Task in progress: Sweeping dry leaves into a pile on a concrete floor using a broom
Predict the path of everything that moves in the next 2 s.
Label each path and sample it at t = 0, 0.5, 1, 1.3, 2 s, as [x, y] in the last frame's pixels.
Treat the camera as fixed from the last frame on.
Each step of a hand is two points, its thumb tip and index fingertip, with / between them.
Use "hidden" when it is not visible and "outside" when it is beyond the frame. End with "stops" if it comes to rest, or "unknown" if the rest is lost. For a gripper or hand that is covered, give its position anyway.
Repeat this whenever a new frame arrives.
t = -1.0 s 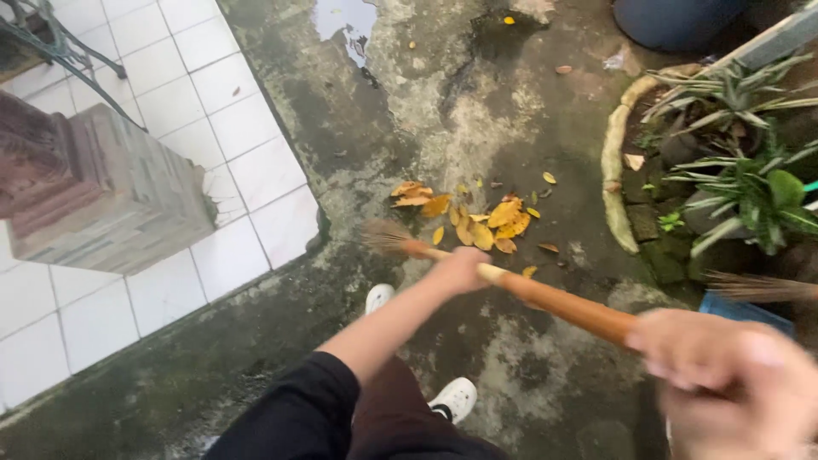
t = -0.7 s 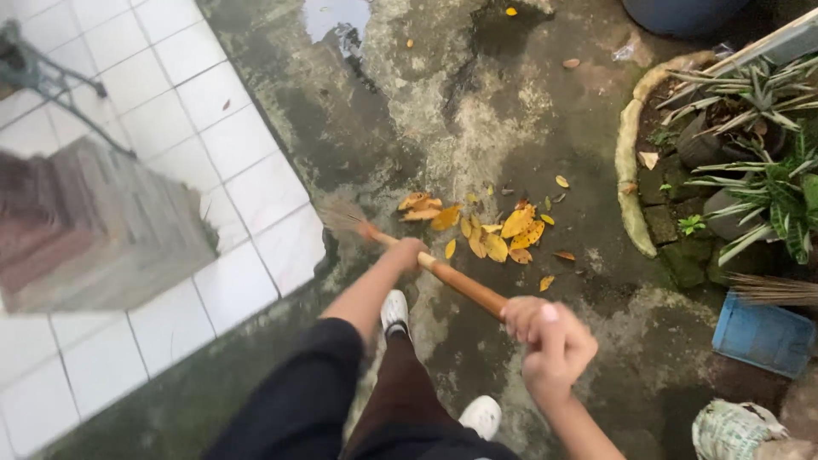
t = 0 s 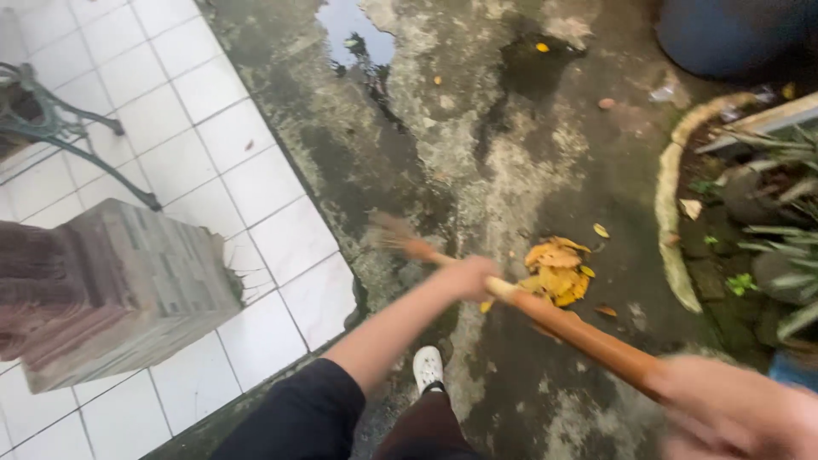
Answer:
wooden-handled stick broom: [505, 290] [489, 254] [415, 168] [443, 155] [403, 105]
left hand: [497, 302]/[497, 288] [497, 270]/[494, 265] [419, 197]/[416, 195] [448, 186]/[451, 189] [413, 155]/[411, 150]

